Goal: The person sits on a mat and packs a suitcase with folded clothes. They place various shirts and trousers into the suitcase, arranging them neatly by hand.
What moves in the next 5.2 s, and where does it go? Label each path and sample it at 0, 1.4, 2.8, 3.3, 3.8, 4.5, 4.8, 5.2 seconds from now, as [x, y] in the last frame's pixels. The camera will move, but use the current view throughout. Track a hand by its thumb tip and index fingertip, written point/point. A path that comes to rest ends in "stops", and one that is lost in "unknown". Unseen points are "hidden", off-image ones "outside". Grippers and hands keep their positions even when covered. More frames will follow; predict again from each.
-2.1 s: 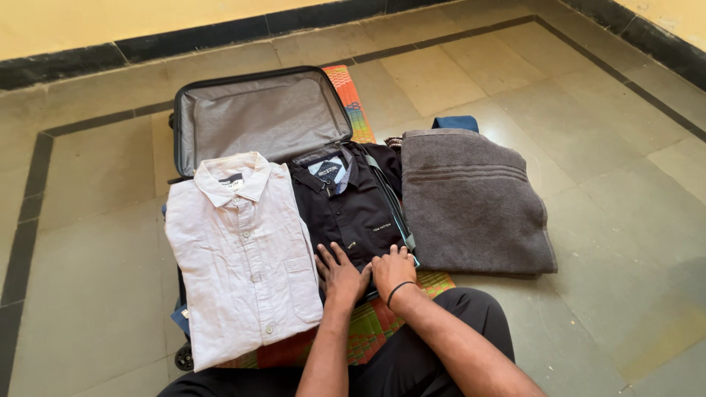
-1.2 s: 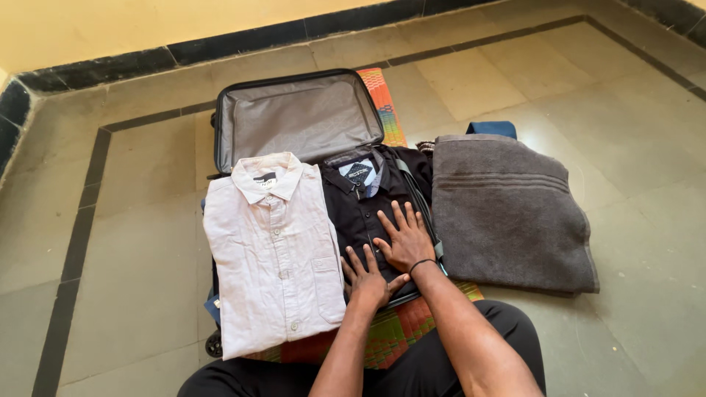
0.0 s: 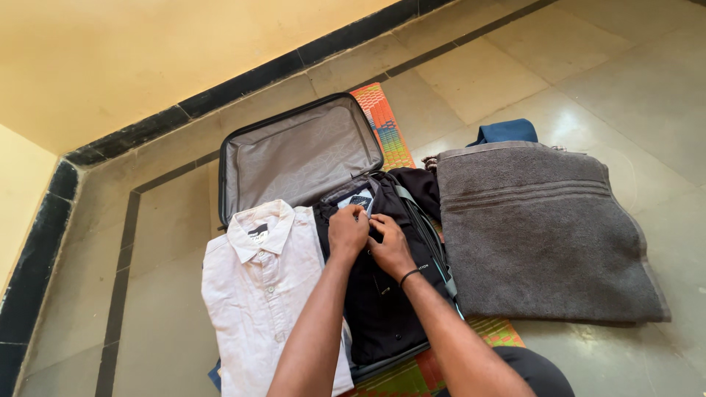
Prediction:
folded white shirt: [265, 300] [265, 300] [265, 300] [279, 310] [274, 312] [280, 315] [292, 304] [400, 336]
left hand: [364, 209]/[362, 209] [387, 249]/[394, 225] [247, 368]/[238, 363] [234, 373]/[228, 372] outside [221, 388]/[252, 337] [272, 382]/[267, 333] outside/[370, 371]
right hand: [365, 238]/[370, 220] [402, 244]/[397, 247] [349, 261]/[350, 239] [314, 333]/[335, 320] [319, 346]/[324, 317] [332, 322]/[330, 289] [359, 294]/[329, 291] [420, 280]/[386, 281]

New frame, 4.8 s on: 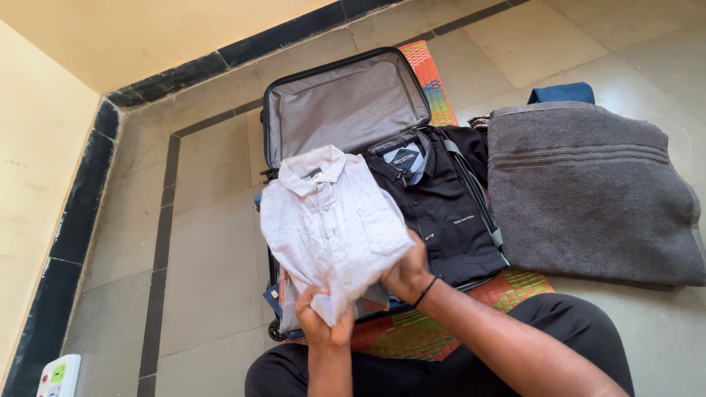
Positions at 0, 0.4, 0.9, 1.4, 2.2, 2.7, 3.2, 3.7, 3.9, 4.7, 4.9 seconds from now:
folded white shirt: [333, 229] [434, 263] [429, 205] [426, 205] [423, 203] [423, 203] [431, 212] [428, 214] [421, 210] stops
left hand: [319, 288]/[311, 251] [400, 333]/[411, 282] [416, 279]/[393, 243] [427, 285]/[412, 261] [459, 290]/[442, 258] [455, 309]/[442, 261] [453, 317]/[440, 262] [471, 294]/[452, 263] [474, 304]/[448, 268] [433, 242]/[391, 231] [426, 240]/[394, 224]
right hand: [399, 222]/[370, 220] [456, 217]/[422, 217] [465, 149]/[437, 156] [455, 193]/[457, 178] [448, 212]/[453, 190] [448, 242]/[444, 226] [453, 264]/[449, 246] [441, 272]/[434, 249] [424, 255]/[419, 228] [449, 170]/[460, 144] [450, 161]/[441, 141]

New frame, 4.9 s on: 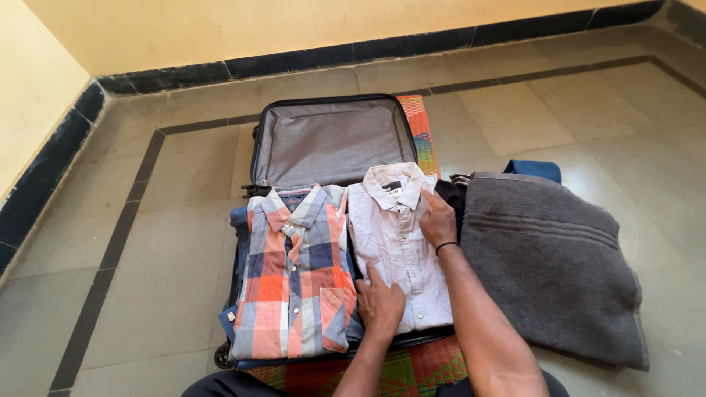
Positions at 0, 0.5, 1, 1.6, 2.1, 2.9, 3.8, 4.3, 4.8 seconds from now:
folded orange plaid shirt: [293, 272] [293, 272] [293, 272] [293, 272] [293, 272] [293, 272] [288, 260] [290, 251] [321, 278]
left hand: [394, 282]/[365, 261] [366, 292]/[360, 270] [364, 309]/[361, 297] [391, 240]/[370, 200] [385, 241]/[370, 204] [333, 296]/[337, 295] [306, 329]/[313, 298] [293, 288]/[302, 271] [371, 347]/[376, 310]
right hand: [429, 209]/[424, 188] [417, 215]/[412, 194] [419, 204]/[417, 181] [377, 206]/[379, 185] [381, 242]/[386, 212] [379, 274]/[384, 243] [343, 269]/[333, 284] [340, 277]/[325, 282] [374, 263]/[349, 258]

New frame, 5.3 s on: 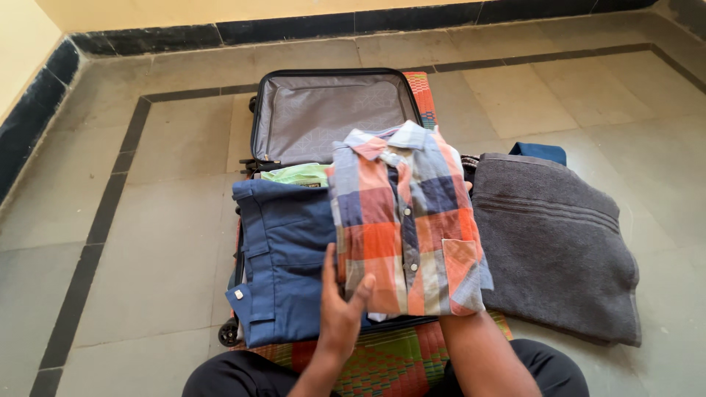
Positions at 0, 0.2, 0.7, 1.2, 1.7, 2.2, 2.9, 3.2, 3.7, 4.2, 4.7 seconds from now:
folded orange plaid shirt: [406, 223] [418, 241] [420, 220] [408, 240] [407, 238] [404, 240] [413, 235] stops
left hand: [365, 278]/[344, 249] [387, 287]/[391, 277] [377, 264]/[365, 238] [382, 289]/[369, 260] [369, 293]/[367, 260] [372, 290]/[372, 280] [281, 271]/[252, 254] [233, 276]/[221, 282] [260, 275]/[250, 276] [251, 275]/[247, 283] [245, 276]/[240, 289]
right hand: [455, 233]/[424, 228] [460, 223]/[428, 219] [485, 211]/[442, 199] [438, 231]/[441, 202] [458, 245]/[457, 220] [401, 235]/[405, 200] [362, 247]/[366, 229] [343, 254]/[361, 228] [342, 255]/[357, 234] [344, 257]/[359, 235] [339, 255]/[337, 260]

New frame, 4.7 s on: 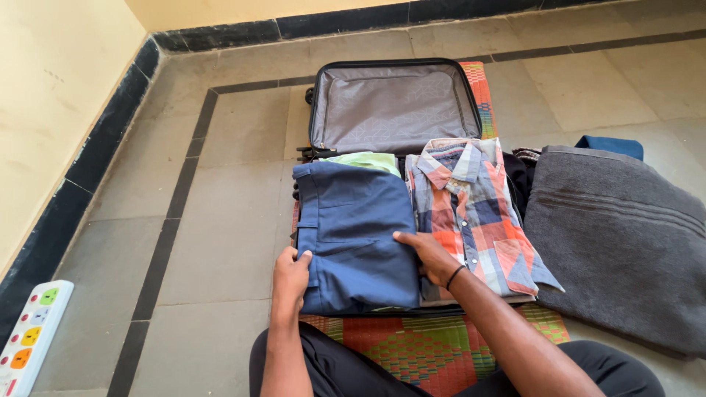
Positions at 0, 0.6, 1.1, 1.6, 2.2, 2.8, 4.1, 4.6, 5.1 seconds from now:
folded blue trousers: [356, 237] [360, 240] [361, 239] [359, 237] [366, 239] [361, 226] [464, 226] stops
left hand: [309, 251]/[304, 263] [321, 257]/[299, 265] [329, 289]/[306, 296] [312, 281]/[310, 265] [372, 276]/[346, 234] [381, 272]/[374, 227] [444, 276]/[457, 274] [456, 288]/[421, 277] [495, 269]/[474, 228]
right hand: [397, 237]/[392, 242] [397, 241]/[402, 242] [398, 239]/[402, 238] [396, 239]/[401, 238] [403, 231]/[395, 227] [410, 227]/[379, 226] [485, 198]/[519, 164] [484, 202]/[512, 164] [459, 180]/[477, 144]

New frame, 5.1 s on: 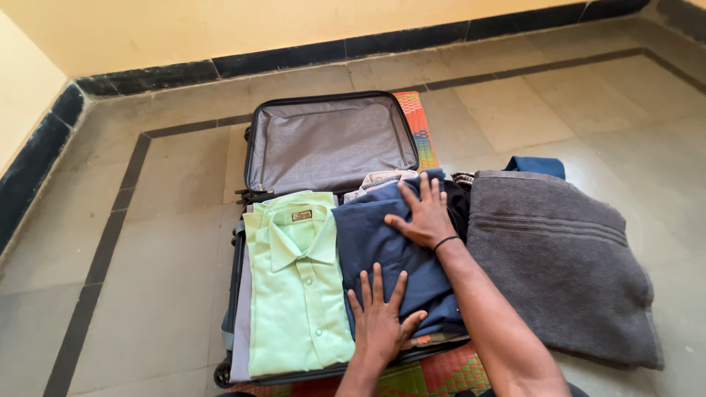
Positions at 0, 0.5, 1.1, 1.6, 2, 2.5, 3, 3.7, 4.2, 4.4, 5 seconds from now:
left hand: [426, 311]/[404, 269] [427, 312]/[405, 272] [425, 317]/[409, 280] [324, 330]/[315, 320] [270, 327]/[247, 322] [261, 329]/[245, 336] [307, 378]/[290, 371] [306, 377]/[295, 365] [299, 359]/[297, 352] [301, 353]/[298, 349] [309, 361]/[303, 373]
right hand: [387, 219]/[402, 181] [387, 222]/[397, 191] [406, 253]/[422, 220] [400, 283]/[415, 243] [342, 316]/[348, 304] [340, 358]/[342, 325] [311, 376]/[326, 369] [321, 356]/[328, 361] [324, 353]/[333, 352] [318, 361]/[327, 359] [318, 367]/[326, 362]

